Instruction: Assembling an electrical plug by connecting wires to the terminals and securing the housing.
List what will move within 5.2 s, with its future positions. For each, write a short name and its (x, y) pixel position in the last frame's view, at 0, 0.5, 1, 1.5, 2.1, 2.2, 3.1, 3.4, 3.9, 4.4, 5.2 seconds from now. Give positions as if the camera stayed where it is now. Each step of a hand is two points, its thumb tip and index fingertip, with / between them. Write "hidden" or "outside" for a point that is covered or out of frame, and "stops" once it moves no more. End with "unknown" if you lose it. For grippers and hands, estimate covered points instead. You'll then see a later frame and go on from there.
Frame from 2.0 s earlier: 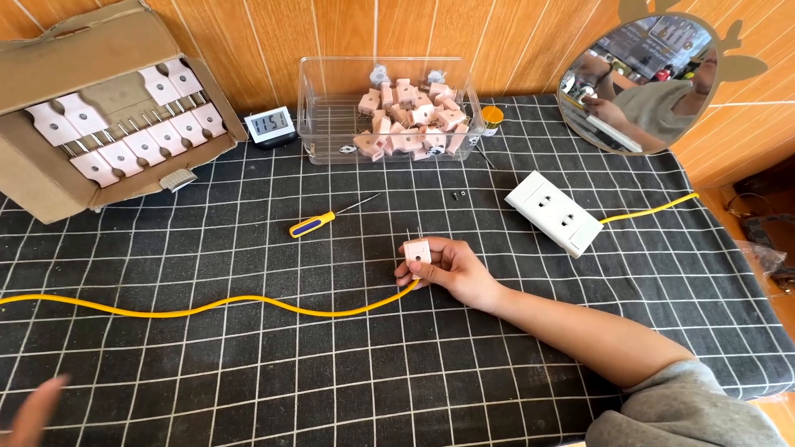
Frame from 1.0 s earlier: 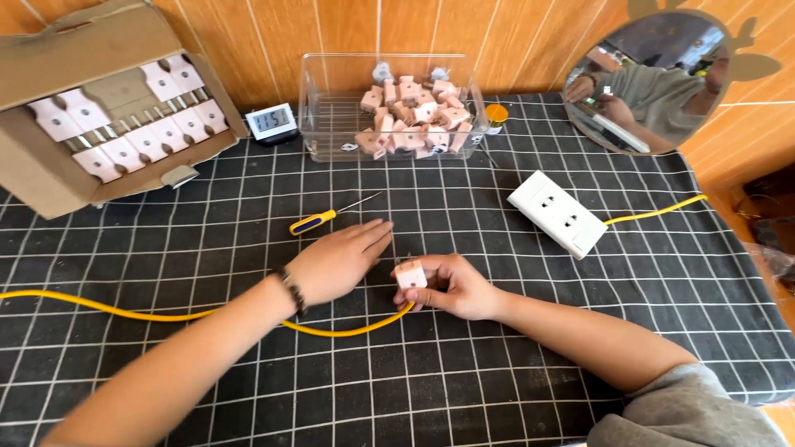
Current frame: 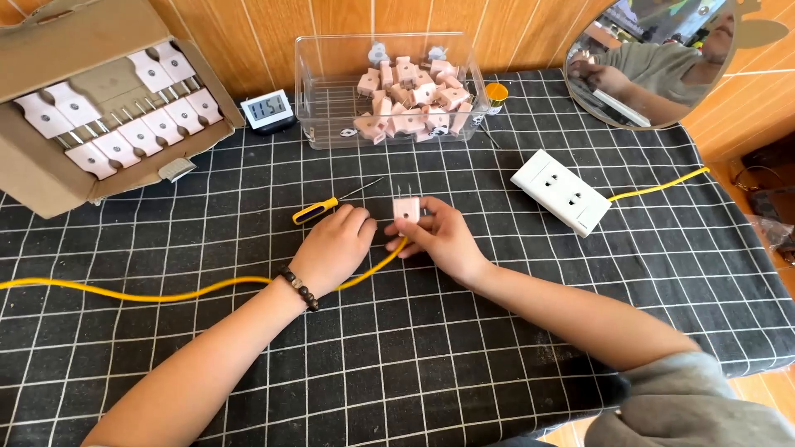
pink plug with yellow cable: (406, 210) (402, 217) (398, 218) (395, 221) (377, 216) (369, 209) (377, 218) (383, 223) (392, 237) (392, 225) (408, 195)
yellow-handled screwdriver: (328, 205) (328, 205) (328, 205) (328, 205) (328, 205) (328, 205) (328, 205) (328, 205) (328, 205) (328, 205) (343, 199)
left hand: (364, 234)/(370, 226) (351, 237)/(361, 229) (377, 227)/(379, 219) (385, 232)/(392, 225) (379, 221)/(374, 197) (369, 213)/(364, 192) (376, 223)/(372, 198) (381, 229)/(378, 204) (391, 244)/(390, 218) (374, 222)/(373, 203) (335, 202)/(342, 185)
right hand: (398, 223)/(397, 210) (395, 228)/(389, 217) (392, 233)/(385, 215) (390, 239)/(383, 214) (390, 250)/(391, 202) (389, 248)/(383, 208) (386, 257)/(390, 245) (401, 234)/(405, 234) (396, 227)/(391, 235) (392, 239)/(391, 226) (402, 209)/(402, 196)

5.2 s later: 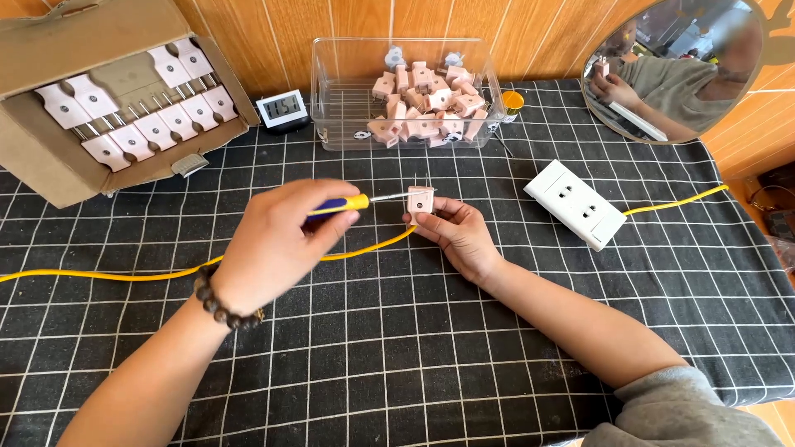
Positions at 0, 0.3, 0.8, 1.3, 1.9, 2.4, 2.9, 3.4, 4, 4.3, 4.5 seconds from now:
yellow-handled screwdriver: (356, 202) (357, 228) (362, 233) (374, 239) (373, 236) (369, 236) (381, 234) (362, 232) (381, 238) (363, 227) (372, 221)
left hand: (348, 205)/(356, 188) (362, 234)/(356, 222) (370, 240)/(360, 236) (379, 254)/(378, 241) (376, 251)/(377, 238) (380, 248)/(364, 232) (386, 249)/(381, 237) (369, 242)/(361, 229) (385, 253)/(386, 242) (356, 229)/(354, 224) (358, 229)/(364, 221)
right hand: (413, 215)/(414, 202) (413, 218)/(413, 204) (411, 221)/(412, 207) (403, 229)/(411, 216) (402, 228)/(411, 216) (402, 227)/(411, 216) (404, 225)/(412, 215) (404, 225)/(411, 215) stops

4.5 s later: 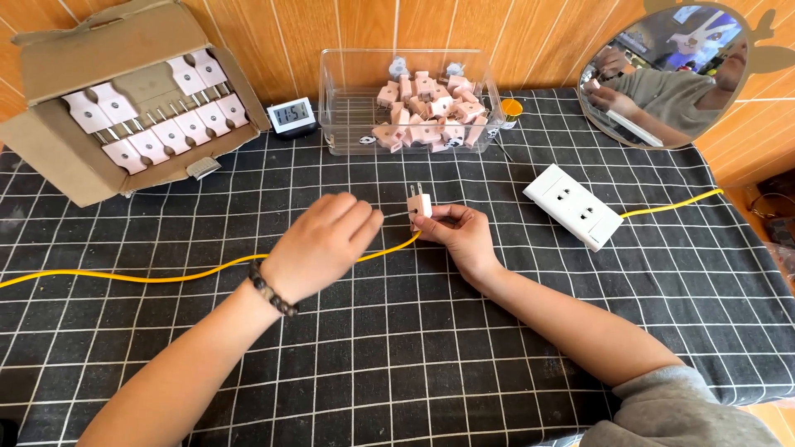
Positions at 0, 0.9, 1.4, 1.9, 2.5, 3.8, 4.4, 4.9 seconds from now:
pink plug with yellow cable: (419, 207) (420, 232) (406, 243) (401, 245) (400, 254) (406, 237) stops
yellow-handled screwdriver: (381, 217) (320, 203) stops
white power strip: (573, 206) (573, 206) (569, 202) (417, 271) (416, 262) (423, 242) stops
left hand: (366, 227)/(372, 219) (407, 268)/(408, 227) (408, 258)/(407, 232) (404, 252)/(403, 229) (408, 267)/(402, 249) (405, 282)/(412, 217) stops
right hand: (412, 218)/(419, 213) (424, 234)/(410, 225) (547, 221)/(584, 189) (414, 304)/(407, 247) (420, 301)/(414, 233) (435, 283)/(425, 220) (435, 283)/(424, 224) (436, 283)/(427, 218)

